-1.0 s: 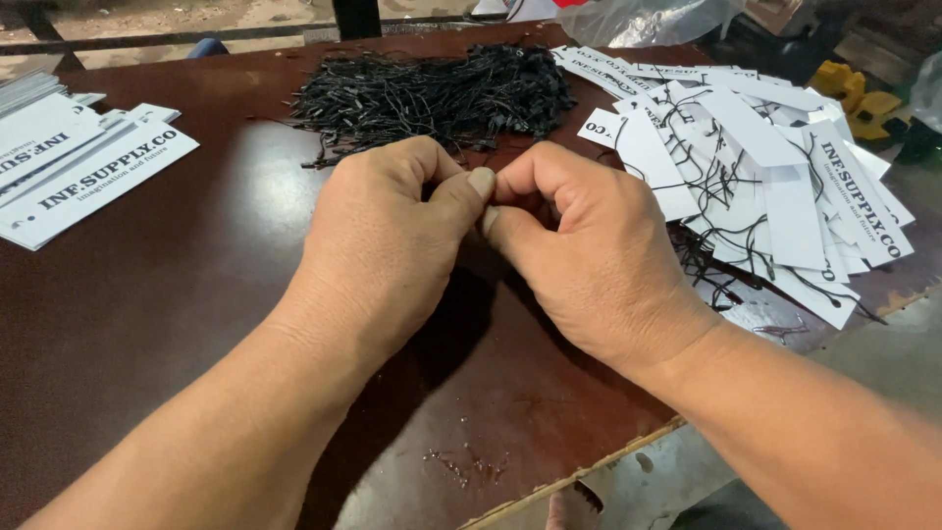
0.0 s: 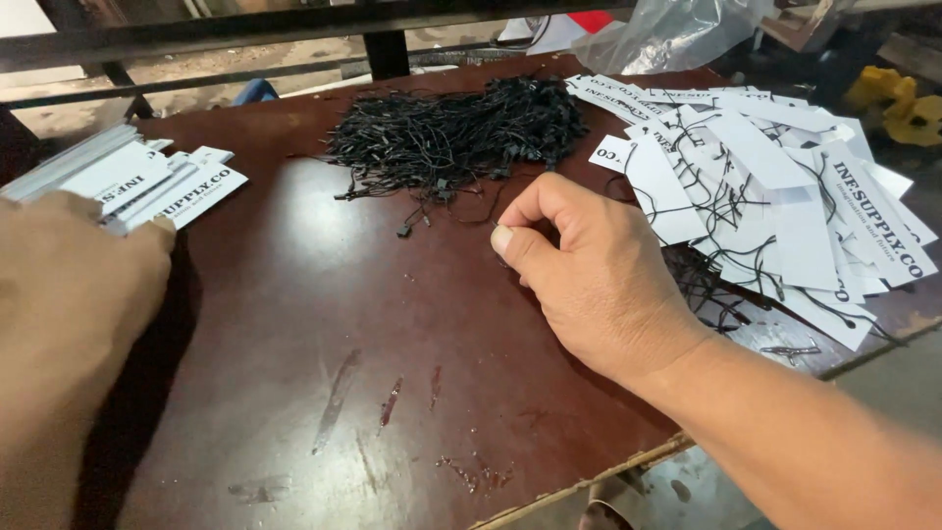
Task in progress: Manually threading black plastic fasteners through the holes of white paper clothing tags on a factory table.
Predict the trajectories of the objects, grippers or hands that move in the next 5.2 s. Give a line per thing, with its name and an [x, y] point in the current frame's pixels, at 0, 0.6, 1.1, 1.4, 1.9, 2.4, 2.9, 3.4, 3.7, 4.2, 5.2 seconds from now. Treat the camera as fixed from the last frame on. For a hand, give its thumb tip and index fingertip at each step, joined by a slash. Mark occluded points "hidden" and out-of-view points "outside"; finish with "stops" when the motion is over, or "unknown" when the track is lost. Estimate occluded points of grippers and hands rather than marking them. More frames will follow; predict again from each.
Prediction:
white printed paper tag: [180, 205] [156, 194] [155, 186] [107, 156] [334, 153] [447, 234] [472, 255] [494, 293] [492, 297] [494, 298] [515, 327]
black plastic string fastener: hidden hidden hidden [501, 259] [498, 254] [506, 264] [513, 275] hidden hidden hidden hidden
left hand: [162, 219]/[94, 227] [118, 187]/[99, 202] [90, 195]/[75, 183] [76, 179]/[79, 194] [301, 206]/[263, 163] [397, 212]/[372, 179] [453, 211]/[470, 203] [478, 247]/[519, 223] [480, 259]/[526, 225] [486, 258]/[532, 228] [479, 225]/[505, 235]
right hand: [504, 236]/[510, 255] [514, 236]/[520, 255] [512, 234]/[517, 256] [513, 236]/[516, 256] [523, 222]/[529, 239] [508, 225]/[519, 247] [523, 215]/[523, 235] [518, 214]/[528, 241] [516, 216]/[530, 244] [520, 208]/[535, 243] [511, 218]/[516, 243]

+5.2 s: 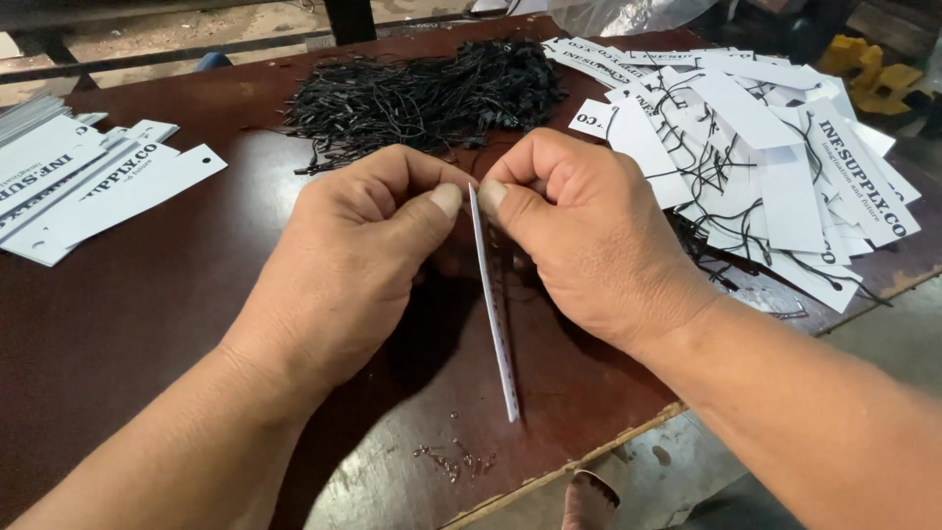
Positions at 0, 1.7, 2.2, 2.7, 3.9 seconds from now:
white printed paper tag: [493, 302] [476, 259] hidden hidden outside
white paper tag with blank side: [134, 194] [134, 194] [134, 194] [134, 194] [354, 190]
black plastic string fastener: hidden [504, 229] [489, 251] stops
left hand: [451, 194]/[480, 205] [431, 205]/[438, 162] unknown
right hand: [487, 187]/[493, 213] [514, 176]/[512, 192] [505, 189]/[510, 208] [502, 188]/[506, 210] [509, 179]/[511, 202]

